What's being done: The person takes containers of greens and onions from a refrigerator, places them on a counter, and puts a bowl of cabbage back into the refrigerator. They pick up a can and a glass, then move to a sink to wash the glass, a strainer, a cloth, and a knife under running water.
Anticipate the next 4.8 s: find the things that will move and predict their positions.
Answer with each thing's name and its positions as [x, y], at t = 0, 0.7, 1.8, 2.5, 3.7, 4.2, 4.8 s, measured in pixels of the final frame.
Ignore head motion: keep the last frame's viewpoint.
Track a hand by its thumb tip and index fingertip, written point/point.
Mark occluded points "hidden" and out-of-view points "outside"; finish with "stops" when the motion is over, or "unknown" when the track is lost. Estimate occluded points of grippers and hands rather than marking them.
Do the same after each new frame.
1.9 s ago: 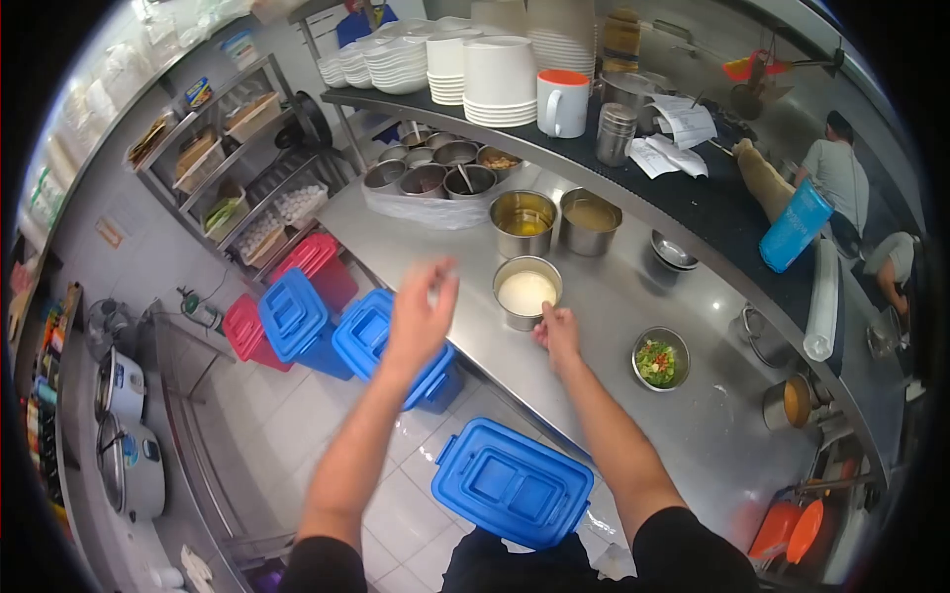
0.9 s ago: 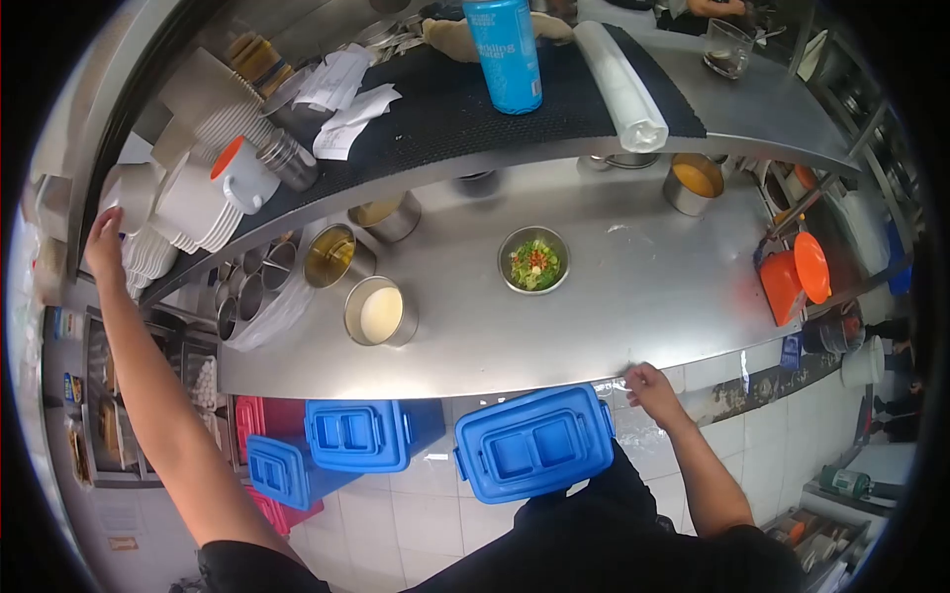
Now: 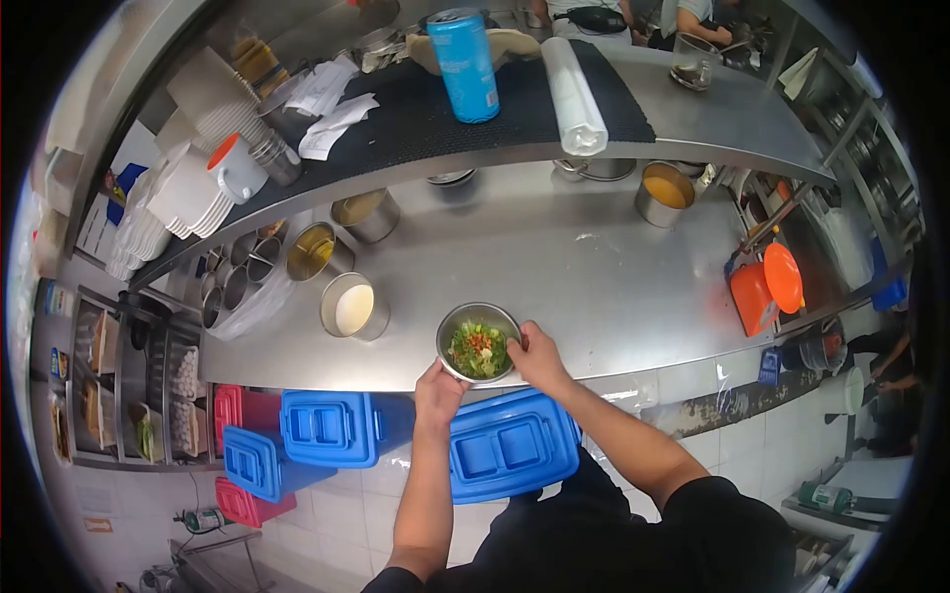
steel bowl of chopped greens: [479, 342] [455, 221] hidden hidden hidden hidden hidden
white paper bowl: [472, 381] [471, 241] hidden hidden hidden hidden hidden
left hand: [440, 358]/[455, 346] [516, 313]/[512, 308] [530, 306]/[515, 306] [804, 213]/[792, 192] [839, 211]/[831, 211] [903, 234]/[906, 227] unknown
right hand: [513, 341]/[517, 337] [503, 245]/[506, 243] [780, 379]/[784, 361] [829, 338]/[826, 336] [827, 343]/[823, 345] [829, 326]/[825, 330] [762, 373]/[757, 370]

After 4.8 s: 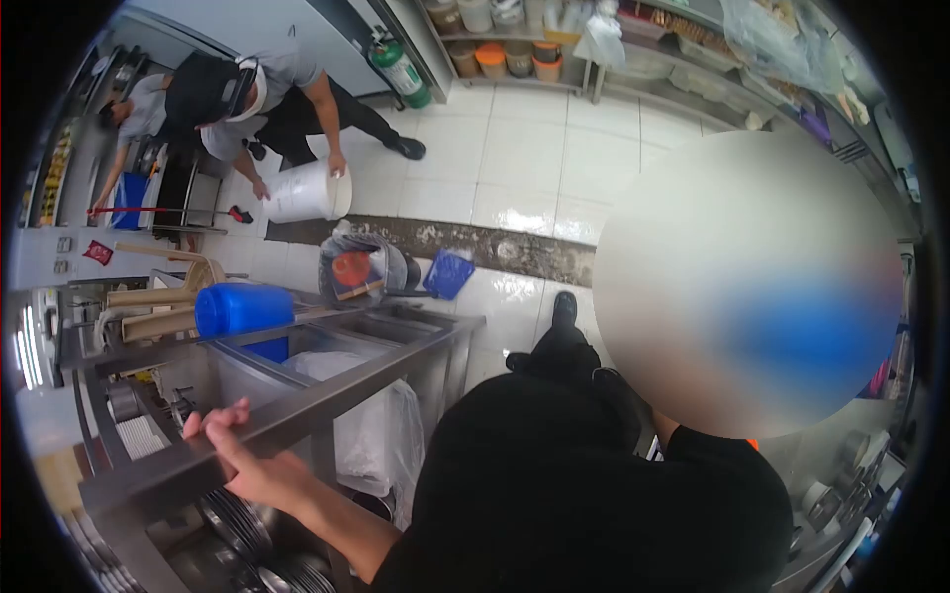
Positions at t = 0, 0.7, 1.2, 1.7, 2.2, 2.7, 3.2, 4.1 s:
left hand: [212, 427]/[197, 411] [208, 415]/[195, 409] [207, 417]/[194, 408] [204, 419]/[193, 410] [193, 422]/[205, 439] [197, 446]/[232, 476] [207, 462]/[232, 486] [195, 443]/[220, 480]
right hand: [618, 318]/[618, 322] [649, 287]/[646, 289] [659, 308]/[657, 310] [681, 299]/[679, 301] [651, 209]/[653, 214] [545, 68]/[548, 73] [582, 67]/[587, 70] [584, 71]/[588, 76]

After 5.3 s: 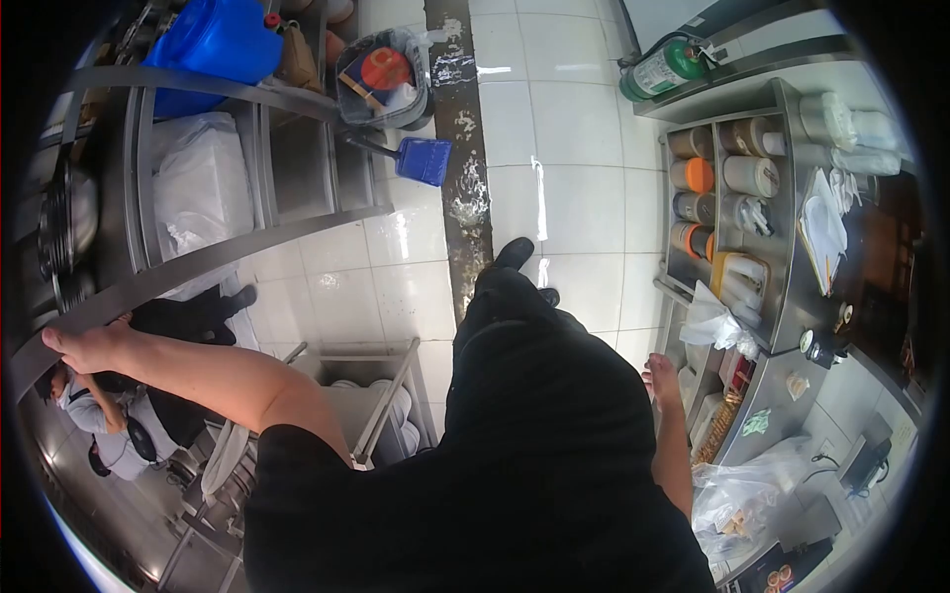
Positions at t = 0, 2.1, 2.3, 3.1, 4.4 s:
left hand: [49, 328]/[55, 328] [507, 454]/[485, 444] [491, 475]/[474, 467] [517, 509]/[522, 503] [498, 538]/[502, 532]
right hand: [651, 359]/[648, 357] [639, 329]/[638, 334] [626, 333]/[628, 333] [538, 426]/[542, 420] [301, 517]/[298, 510]

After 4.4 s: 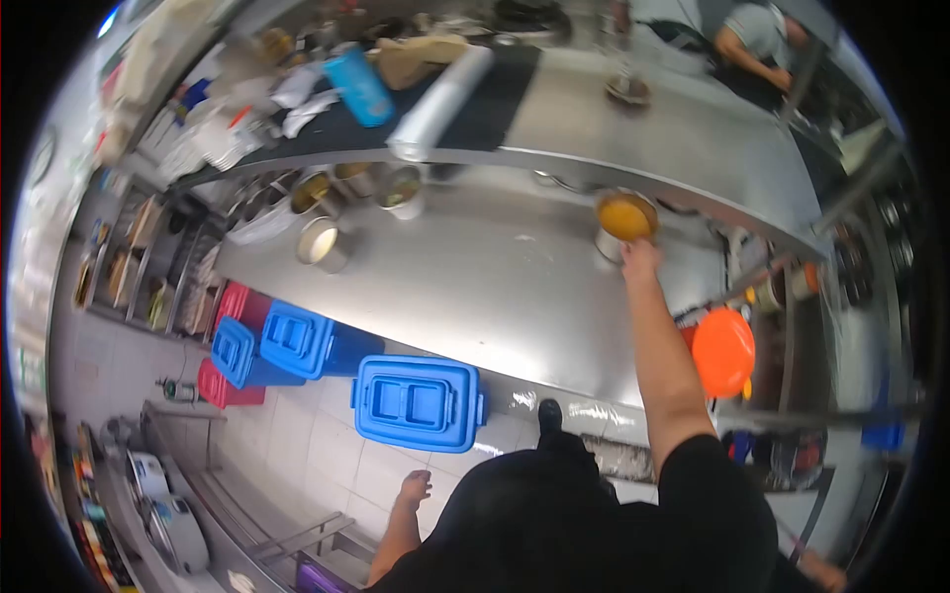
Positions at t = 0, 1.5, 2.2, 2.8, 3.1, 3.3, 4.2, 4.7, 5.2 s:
steel pot of orange liquid: [625, 225] [413, 318] [363, 253] stops
bunch of white paper receipts: [304, 98] [304, 98] [304, 98] [304, 98] [304, 98] [304, 98] [304, 98] [293, 111] [303, 119]
left hand: [429, 472]/[429, 472] [420, 523]/[422, 521] [426, 547]/[436, 546] [371, 387]/[360, 376] [317, 251]/[300, 239] [302, 197]/[288, 191] [255, 139]/[233, 142] [270, 134]/[249, 136] [266, 148]/[253, 143]
right hand: [636, 231]/[642, 232] [430, 317]/[436, 318] [380, 296]/[382, 294] [479, 374]/[477, 371] [467, 352]/[462, 347] [366, 308]/[363, 295] [256, 176]/[263, 163] [292, 106]/[276, 90] [299, 120]/[299, 109]

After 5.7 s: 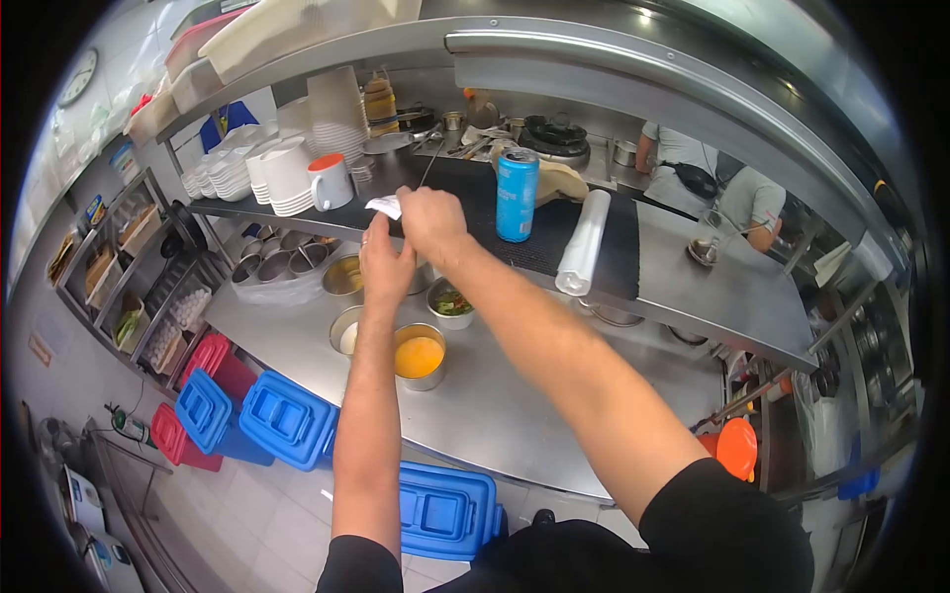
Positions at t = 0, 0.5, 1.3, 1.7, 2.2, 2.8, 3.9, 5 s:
bunch of white paper receipts: [387, 206] [421, 304] [538, 471] [576, 485] [580, 485] [604, 497] outside outside
metal receipt spike: [427, 168] [479, 261] [399, 211] [410, 195] stops
blue drink can: [517, 196] [517, 196] [517, 196] [517, 196] [516, 186] [558, 328] [695, 590] outside
left hand: [411, 234]/[394, 212] [451, 337]/[434, 302] [416, 215]/[394, 201] [429, 196]/[397, 184] [552, 194]/[521, 172] [586, 331]/[582, 293] outside/[713, 584] outside
right hand: [410, 212]/[413, 206] [451, 317]/[443, 304] [567, 467]/[550, 454] [603, 482]/[592, 472] [599, 481]/[603, 475] [624, 490]/[628, 483] [719, 588]/[713, 583] outside

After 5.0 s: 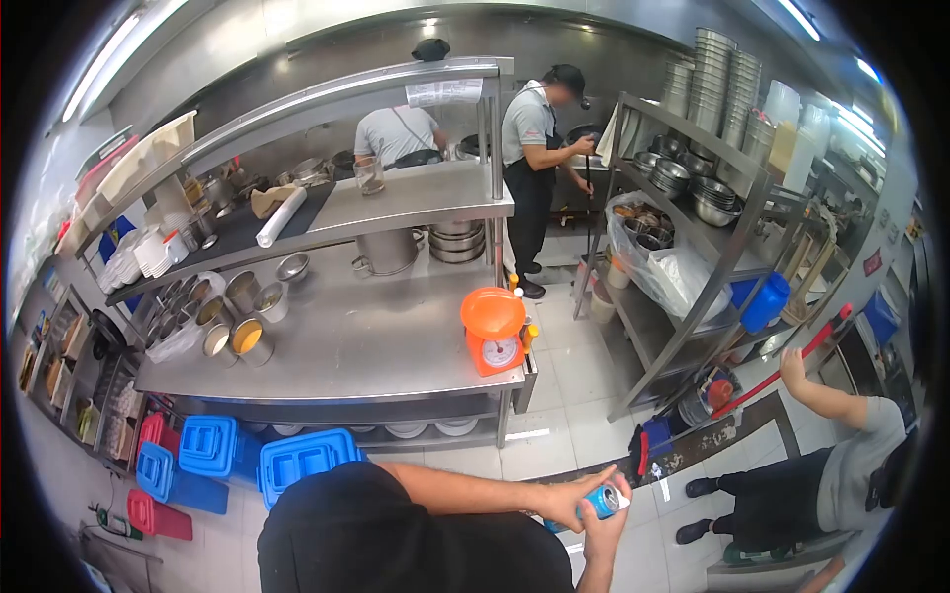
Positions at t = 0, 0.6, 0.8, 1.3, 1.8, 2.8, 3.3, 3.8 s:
bunch of white paper receipts: [619, 500] [587, 443] [582, 436] [616, 489] [693, 533] hidden hidden hidden
blue drink can: [591, 506] [554, 460] [552, 452] [587, 483] [676, 524] [670, 540] [674, 511] [685, 472]
glass mug with spoon: [370, 176] [370, 176] [370, 176] [376, 181] [434, 243] [656, 372] [654, 369] [678, 350]
left hand: [577, 528]/[610, 465] [377, 197]/[355, 188] [362, 179]/[352, 187] [364, 183]/[365, 187] [420, 244]/[414, 241] [642, 376]/[639, 377] [641, 374]/[639, 376] [667, 356]/[664, 359]
right hand: [584, 502]/[616, 479] [557, 442]/[578, 436] [553, 434]/[576, 431] [597, 474]/[609, 481] [683, 515]/[693, 528] [670, 530]/[688, 522] [672, 496]/[684, 493] [686, 464]/[700, 462]

